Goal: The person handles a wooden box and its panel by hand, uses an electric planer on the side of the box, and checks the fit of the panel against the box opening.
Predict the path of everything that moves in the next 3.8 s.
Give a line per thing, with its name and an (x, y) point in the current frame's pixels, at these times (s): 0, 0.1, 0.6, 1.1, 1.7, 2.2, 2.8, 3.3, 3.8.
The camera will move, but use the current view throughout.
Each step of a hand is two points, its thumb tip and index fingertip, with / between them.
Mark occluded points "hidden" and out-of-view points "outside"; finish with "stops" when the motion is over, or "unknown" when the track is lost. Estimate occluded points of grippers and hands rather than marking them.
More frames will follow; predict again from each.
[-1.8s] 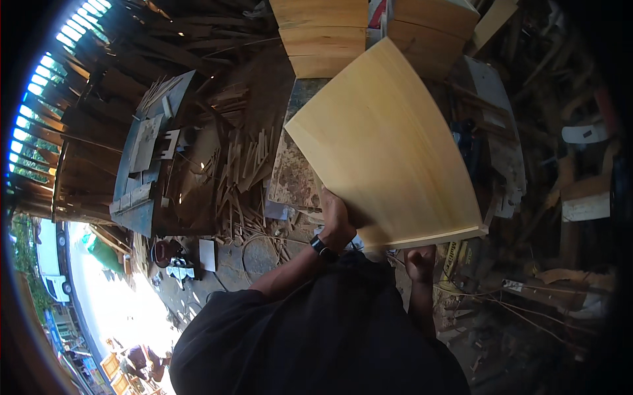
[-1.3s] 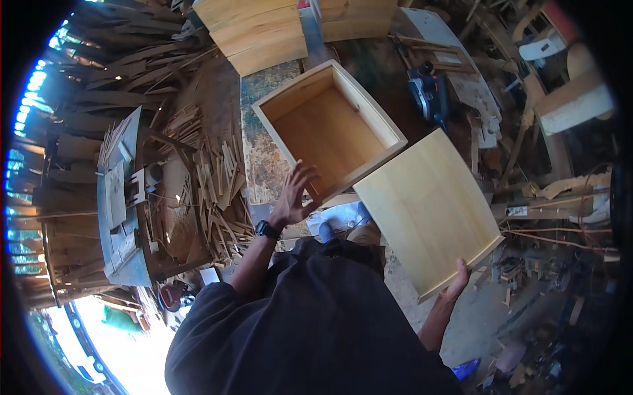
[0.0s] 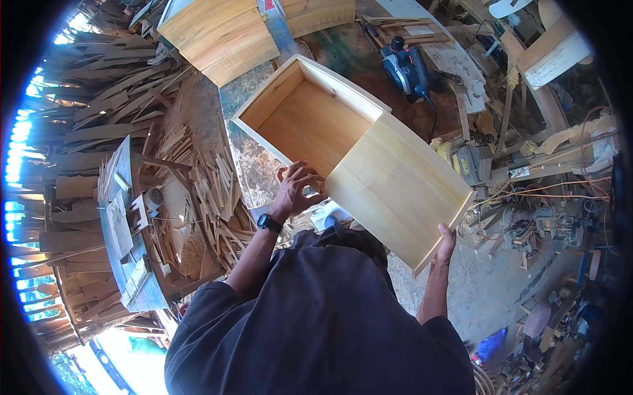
wooden sliding lid panel: (398, 190) (399, 190) (392, 181) (356, 153) (321, 124) (317, 121) (316, 121) (328, 133) (317, 119)
left hand: (324, 197)/(321, 181) (325, 197)/(322, 181) (325, 193)/(316, 168) (289, 126)/(262, 102) (280, 112)/(255, 98) (277, 107)/(256, 100) (258, 98)/(254, 101) (254, 96)/(253, 103) (253, 97)/(253, 104)
right hand: (441, 227)/(442, 214) (441, 227)/(441, 214) (436, 213)/(436, 204) (409, 175)/(415, 172) (365, 141)/(380, 141) (359, 140)/(379, 141) (352, 144)/(376, 141) (373, 156)/(390, 150) (359, 141)/(380, 135)

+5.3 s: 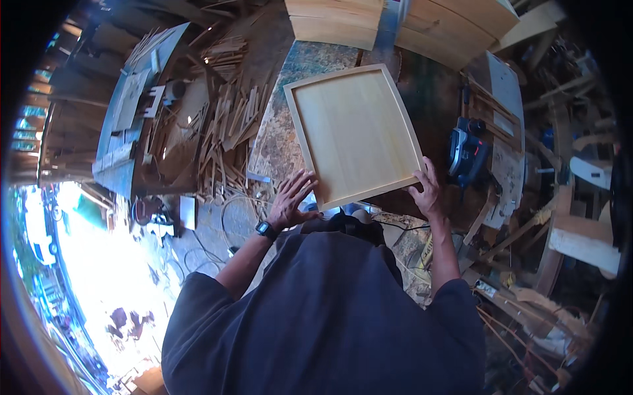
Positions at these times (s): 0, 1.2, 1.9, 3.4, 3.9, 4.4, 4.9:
wooden box: (353, 135) (357, 134) (336, 147) (259, 334) (208, 347) (187, 358) (174, 368)
wooden sliding lid panel: (354, 134) (357, 133) (330, 134) (247, 331) (201, 346) (183, 358) (172, 367)
left hand: (319, 215)/(316, 180) (320, 211)/(311, 190) (313, 163)/(315, 153) (257, 364)/(258, 347) (222, 376)/(223, 365) (209, 382)/(209, 372) (191, 389)/(192, 381)
right hand: (408, 188)/(413, 172) (416, 182)/(417, 164) (402, 129)/(394, 114) (266, 300)/(261, 297) (196, 313)/(202, 313) (168, 336)/(175, 335) (160, 349)/(165, 349)

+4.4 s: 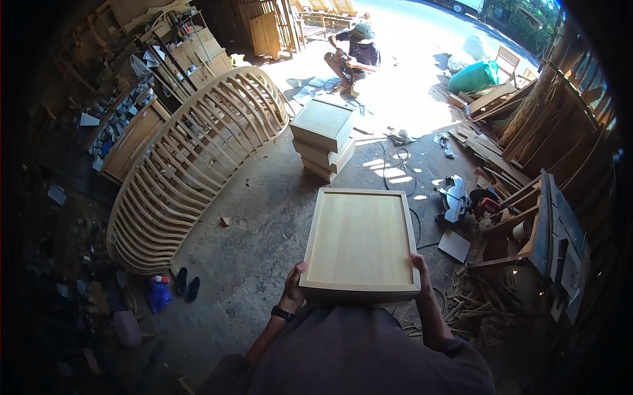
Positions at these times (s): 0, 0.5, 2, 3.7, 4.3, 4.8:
wooden box: (360, 249) (325, 164) (323, 119) hidden hidden hidden
wooden sliding lid panel: (361, 238) (326, 155) (323, 119) hidden hidden hidden
left hand: (301, 264)/(314, 264) (273, 167)/(286, 174) (293, 118)/(295, 125) (380, 340)/(380, 338) (408, 323)/(407, 323) (457, 374)/(456, 367)
right hand: (416, 255)/(405, 254) (374, 170)/(366, 174) (337, 125)/(343, 134) (274, 331)/(274, 325) outside outside

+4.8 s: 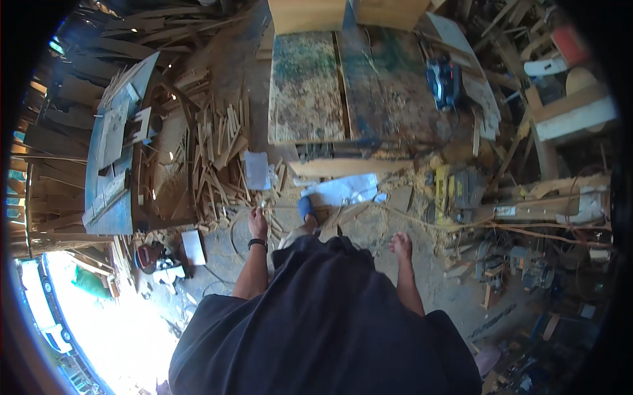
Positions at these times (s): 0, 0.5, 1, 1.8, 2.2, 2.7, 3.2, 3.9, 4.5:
wooden box: outside outside outside outside outside outside outside (327, 48) (334, 96)
wooden sliding lid panel: outside outside outside outside outside outside outside (329, 33) (338, 86)
left hand: (259, 209)/(257, 208) (269, 116)/(269, 115) (290, 121)/(262, 122) (295, 122)/(270, 123) (276, 48)/(273, 51) outside outside (265, 64)/(273, 46) (290, 70)/(307, 60)
right hand: (395, 233)/(396, 232) (401, 149)/(406, 148) (385, 132)/(407, 137) (392, 136)/(413, 139) (399, 125)/(415, 132) outside outside (387, 53)/(383, 41) (357, 124)/(370, 122)

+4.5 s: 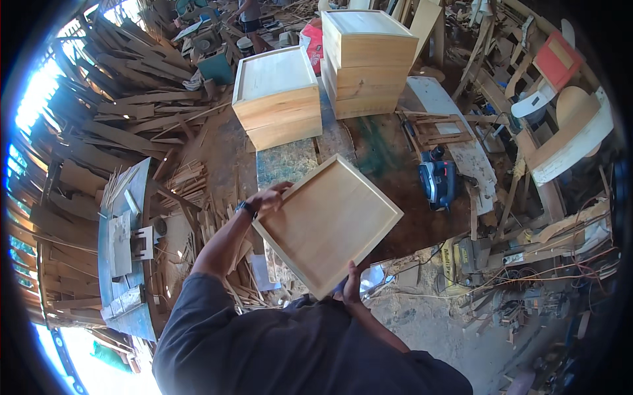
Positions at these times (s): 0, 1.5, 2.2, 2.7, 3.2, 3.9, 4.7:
wooden box: (327, 225) (316, 224) stops
wooden sliding lid panel: (329, 223) (328, 224) (320, 223) (318, 226) stops
left hand: (279, 205)/(295, 186) (248, 206)/(262, 203) (255, 207)/(255, 203) (277, 216)/(264, 202) (277, 216)/(259, 206) (264, 208)/(264, 203) (251, 202)/(260, 201)
right hand: (352, 261)/(366, 248) (379, 223)/(381, 216) (369, 226)/(378, 217) (367, 225)/(369, 213) stops

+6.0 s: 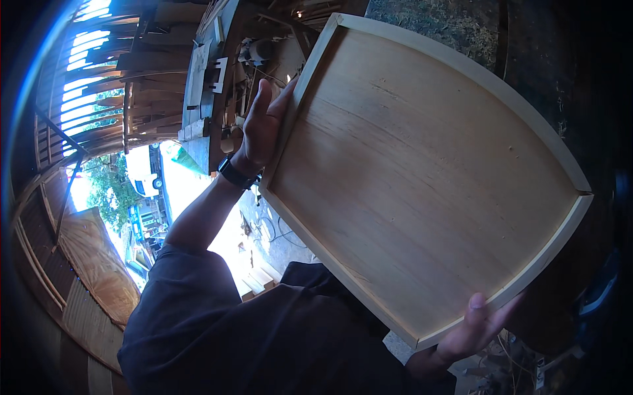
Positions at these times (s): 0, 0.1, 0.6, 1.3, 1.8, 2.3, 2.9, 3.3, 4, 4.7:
wooden sliding lid panel: (413, 176) (412, 178) (417, 176) (418, 178) (419, 177) (426, 175) (427, 177) (428, 188) (424, 187) (417, 178)
left hand: (258, 79)/(310, 79) (258, 79)/(308, 79) (260, 77)/(304, 79) (278, 96)/(302, 79) (274, 91)/(303, 80) (310, 100)/(312, 92) (310, 99)/(310, 86) (315, 100)/(314, 87) (336, 106)/(326, 81) (341, 116)/(320, 77)
right hand: (477, 300)/(520, 271) (476, 301)/(519, 267) (487, 299)/(524, 266) (480, 302)/(519, 271) (478, 300)/(519, 269) (477, 303)/(516, 273) (475, 300)/(515, 268) (485, 287)/(508, 260) (494, 281)/(525, 247) (499, 269)/(526, 240)

